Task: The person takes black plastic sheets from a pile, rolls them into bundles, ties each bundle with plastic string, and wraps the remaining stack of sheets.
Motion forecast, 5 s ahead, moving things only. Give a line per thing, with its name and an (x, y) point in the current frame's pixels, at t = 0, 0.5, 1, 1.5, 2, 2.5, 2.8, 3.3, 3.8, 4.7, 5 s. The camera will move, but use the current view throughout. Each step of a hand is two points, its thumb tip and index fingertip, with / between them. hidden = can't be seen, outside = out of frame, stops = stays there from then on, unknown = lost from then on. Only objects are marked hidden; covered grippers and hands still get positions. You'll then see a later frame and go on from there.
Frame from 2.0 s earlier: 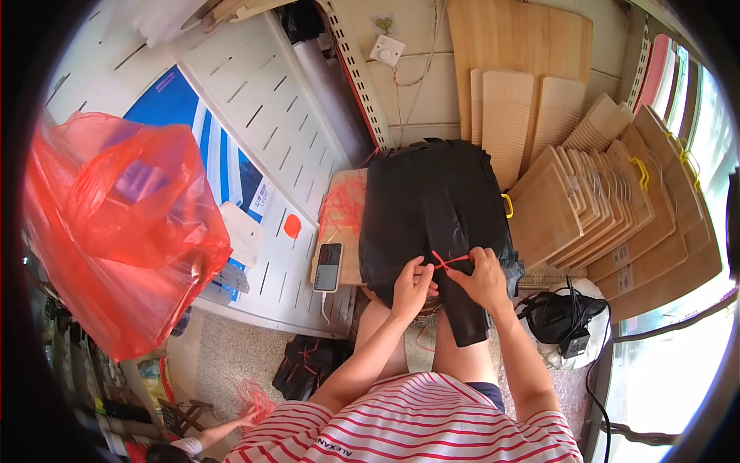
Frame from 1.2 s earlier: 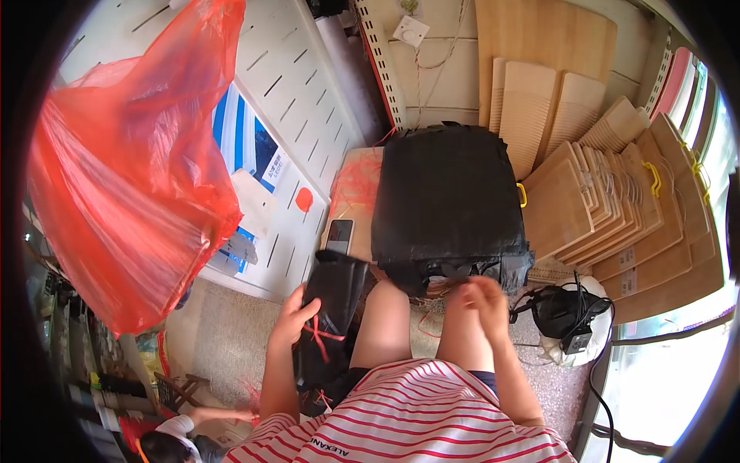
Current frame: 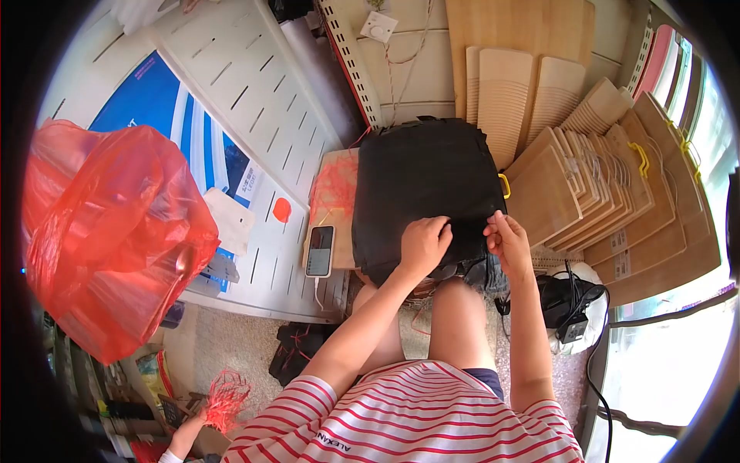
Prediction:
black plastic sheet: (422, 194) (429, 193) (433, 199) (436, 223) (430, 240) (425, 247) (420, 242) (401, 235) (405, 234) (407, 228) (416, 225)
bunch of red plastic strings: (225, 399) (225, 399) (225, 399) (225, 399) (225, 399) (225, 399) (225, 399) (225, 399) (225, 399) (240, 377) (299, 251)
left hand: (451, 229)/(447, 220) (445, 226)/(442, 222) (441, 258)/(449, 234) (438, 305)/(445, 288) (398, 326)/(428, 312) (372, 303)/(381, 290) (374, 302)/(380, 290) (372, 315)/(376, 303) (269, 408)/(235, 368) (248, 373)/(244, 373) (272, 227)/(284, 246)
right hand: (497, 212)/(490, 222) (486, 221)/(478, 231) (470, 257)/(468, 272) (498, 266)/(469, 260) (467, 295)/(463, 279) (504, 242)/(495, 235) (507, 231)/(514, 205) (470, 235)/(471, 224) stops

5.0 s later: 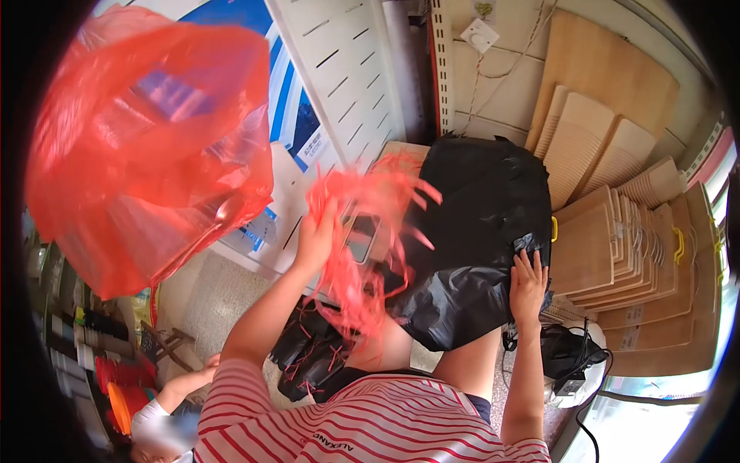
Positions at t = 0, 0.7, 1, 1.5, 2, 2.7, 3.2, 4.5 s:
black plastic sheet: (476, 245) (470, 240) (467, 241) (467, 243) (465, 242) (460, 242) (471, 250) (461, 240)
bunch of red plastic strings: (361, 237) (394, 174) (390, 178) (385, 184) stops
single red plastic string: (405, 272) (407, 297) (407, 297) (401, 287) hidden hidden hidden (300, 137)
left hand: (330, 201)/(336, 225) (391, 206)/(378, 178) (387, 221)/(371, 186) (385, 250)/(386, 250) (380, 257)/(378, 255) (381, 310)/(373, 306) (422, 291)/(417, 291) (313, 145)/(317, 140)

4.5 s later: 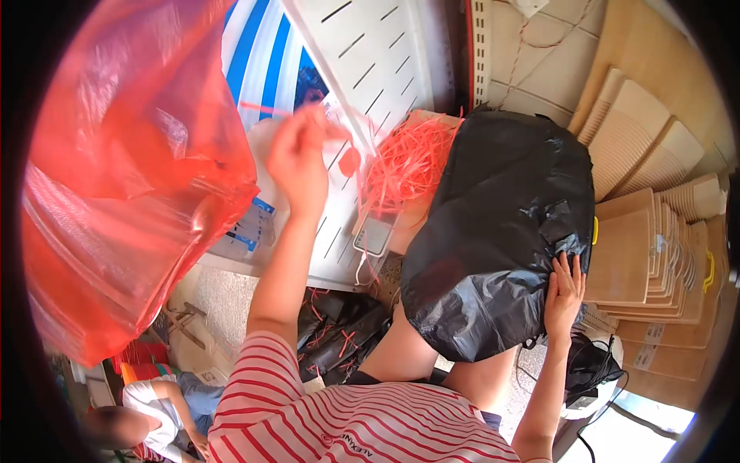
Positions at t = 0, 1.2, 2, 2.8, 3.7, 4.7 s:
black plastic sheet: (497, 237) (512, 248) (509, 244) (517, 248) (506, 246) (519, 234)
left hand: (317, 121)/(323, 114) (462, 226)/(464, 203) (532, 171)/(526, 158) (523, 181)/(528, 173) (510, 192)/(511, 178) (507, 188)/(508, 188)
right hand: (557, 274)/(558, 261) (563, 273)/(577, 253) (561, 274)/(569, 259) (597, 269)/(604, 251) (562, 278)/(580, 272) (587, 264)/(585, 258)

